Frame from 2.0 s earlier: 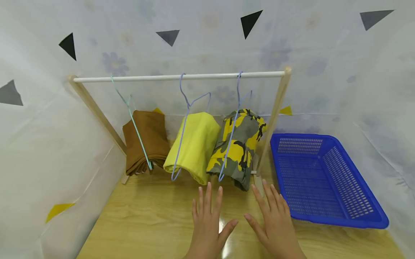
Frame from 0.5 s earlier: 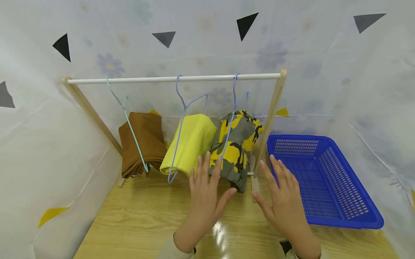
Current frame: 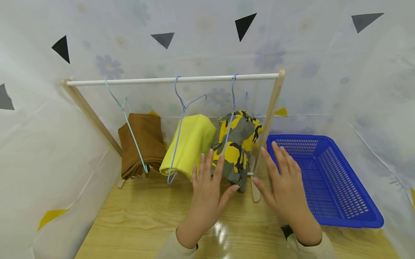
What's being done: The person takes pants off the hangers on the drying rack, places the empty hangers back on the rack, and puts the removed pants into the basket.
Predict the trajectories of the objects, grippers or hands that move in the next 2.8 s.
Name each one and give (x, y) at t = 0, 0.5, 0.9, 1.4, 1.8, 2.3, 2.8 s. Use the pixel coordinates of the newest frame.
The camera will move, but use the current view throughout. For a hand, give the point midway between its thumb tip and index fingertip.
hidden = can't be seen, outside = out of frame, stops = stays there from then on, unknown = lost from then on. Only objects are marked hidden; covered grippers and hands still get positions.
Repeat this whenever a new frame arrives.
right hand: (260, 166) (261, 159) (262, 152) (264, 141) (270, 127) (278, 104) (280, 75)

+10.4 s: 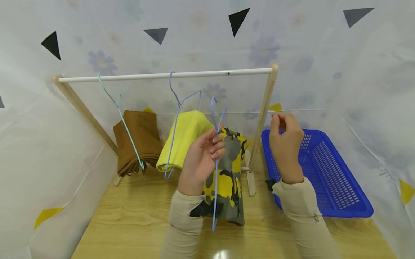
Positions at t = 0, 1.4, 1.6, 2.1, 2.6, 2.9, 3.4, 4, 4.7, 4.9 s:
yellow and gray camouflage pants: (228, 176) (230, 174) (231, 174) (234, 170) (236, 166) (239, 162) (241, 154) (242, 153) (248, 155) (249, 156)
blue wire hanger: (217, 154) (211, 153) (209, 154) (206, 155) (203, 155) (205, 155) (209, 158) (205, 159) stops
left hand: (219, 127) (213, 124) (211, 125) (208, 126) (204, 126) (206, 125) (211, 129) stops

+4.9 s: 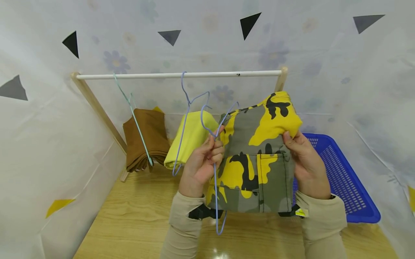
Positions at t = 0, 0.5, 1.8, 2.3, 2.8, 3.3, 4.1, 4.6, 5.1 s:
yellow and gray camouflage pants: (257, 155) (260, 155) (267, 153) (276, 154) (283, 155) (301, 157) (307, 161) (313, 158) (320, 154)
left hand: (219, 130) (219, 132) (216, 135) (215, 136) (215, 135) (210, 135) (212, 137) stops
right hand: (285, 130) (287, 128) (304, 127) (321, 127) (331, 128) (335, 131) (346, 135) (353, 133) (357, 129)

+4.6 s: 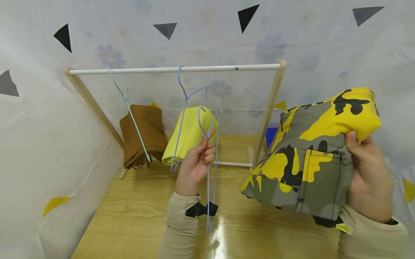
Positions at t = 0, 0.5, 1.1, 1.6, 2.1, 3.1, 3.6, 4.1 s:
yellow and gray camouflage pants: (313, 153) (319, 149) (325, 146) (334, 141) (339, 139) (334, 143) (331, 143) (326, 143)
right hand: (352, 127) (356, 124) (363, 119) (373, 116) (378, 111) (365, 115) (360, 118) (352, 121)

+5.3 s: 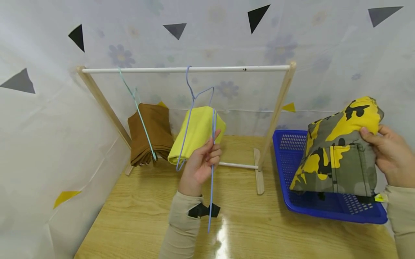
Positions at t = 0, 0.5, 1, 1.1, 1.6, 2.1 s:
yellow and gray camouflage pants: (337, 150) (331, 152) (326, 155) (325, 155) (323, 158) (320, 160)
right hand: (365, 128) (354, 131) (344, 134) (343, 134) (338, 137) (334, 141)

